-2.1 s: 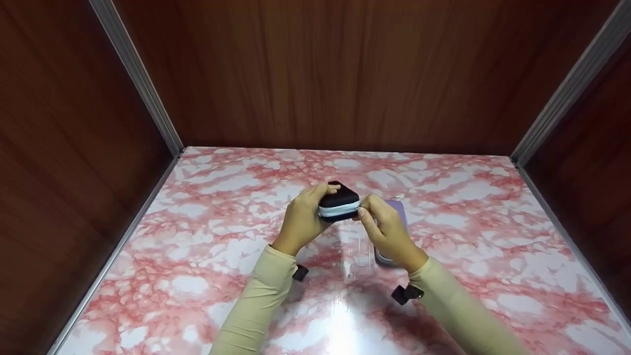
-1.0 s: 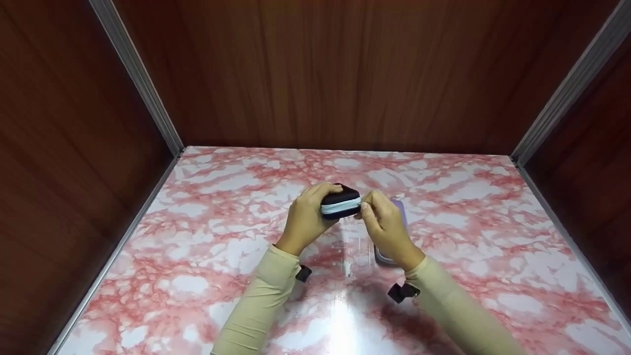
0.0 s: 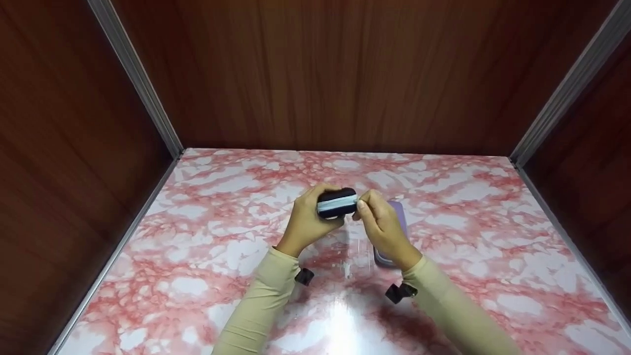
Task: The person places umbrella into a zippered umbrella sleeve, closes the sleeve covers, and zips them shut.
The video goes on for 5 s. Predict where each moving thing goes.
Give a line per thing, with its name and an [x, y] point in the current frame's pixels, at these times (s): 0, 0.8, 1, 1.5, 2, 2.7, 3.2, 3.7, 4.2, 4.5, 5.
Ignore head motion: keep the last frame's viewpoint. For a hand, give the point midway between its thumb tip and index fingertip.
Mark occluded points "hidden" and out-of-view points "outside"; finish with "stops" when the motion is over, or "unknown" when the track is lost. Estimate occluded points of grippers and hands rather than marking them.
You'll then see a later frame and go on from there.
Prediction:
black zippered umbrella case with light blue zipper: [336, 202] [338, 200] [338, 200] [337, 200] [338, 199] [339, 200] [346, 201] stops

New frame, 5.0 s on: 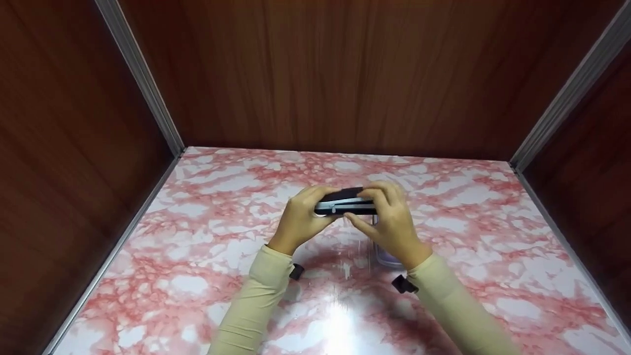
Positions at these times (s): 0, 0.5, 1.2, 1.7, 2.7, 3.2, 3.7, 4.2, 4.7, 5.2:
right hand: [358, 202] [346, 204] [351, 208] [352, 207] [357, 207] [365, 203] [371, 201] [373, 201] [381, 198] [382, 199]

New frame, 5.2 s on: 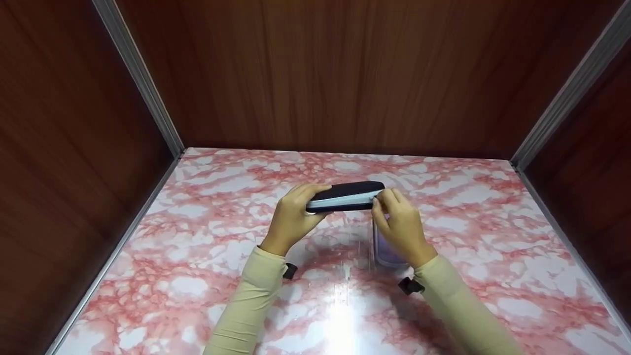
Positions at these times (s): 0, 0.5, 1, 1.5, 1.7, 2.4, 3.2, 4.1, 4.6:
left hand: [335, 195] [334, 195] [335, 196] [335, 195] [334, 195] [331, 193] [330, 193] [339, 197] [350, 202]
right hand: [382, 200] [387, 201] [391, 203] [391, 204] [392, 203] [391, 200] [382, 196] [375, 203] [368, 207]

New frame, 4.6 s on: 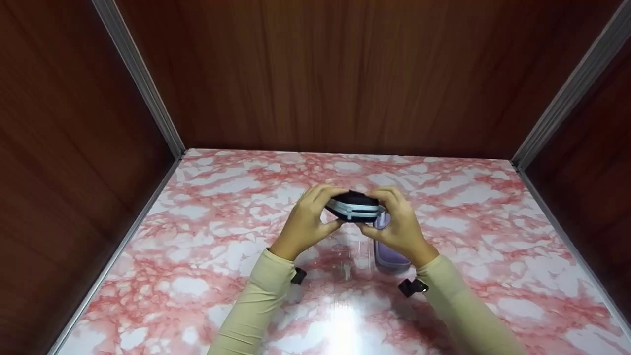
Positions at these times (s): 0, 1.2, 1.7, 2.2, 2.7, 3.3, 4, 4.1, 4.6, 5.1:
black zippered umbrella case with light blue zipper: [353, 205] [347, 201] [343, 197] [342, 195] [341, 193] stops
right hand: [368, 207] [360, 209] [345, 214] [351, 210] [352, 212] [357, 209] [365, 207] stops

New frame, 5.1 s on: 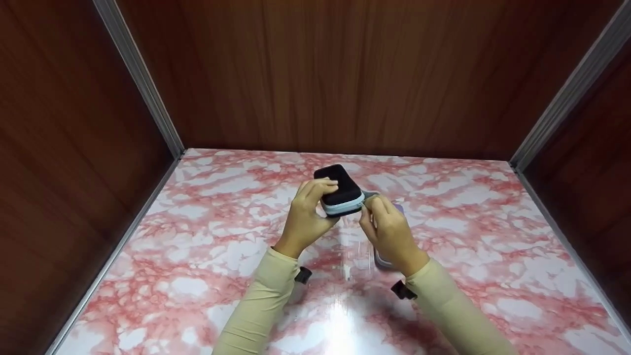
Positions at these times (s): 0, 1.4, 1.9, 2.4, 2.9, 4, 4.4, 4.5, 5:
black zippered umbrella case with light blue zipper: [338, 189] [339, 189] [336, 189] [337, 191] [349, 198] [356, 197] [355, 199] [352, 200] [345, 209]
left hand: [343, 196] [345, 198] [342, 198] [341, 201] [352, 211] [349, 205] [349, 201] [347, 197] [341, 205]
right hand: [370, 207] [375, 201] [371, 201] [390, 190] [377, 183] [378, 186] [374, 188] [372, 188] [363, 200]

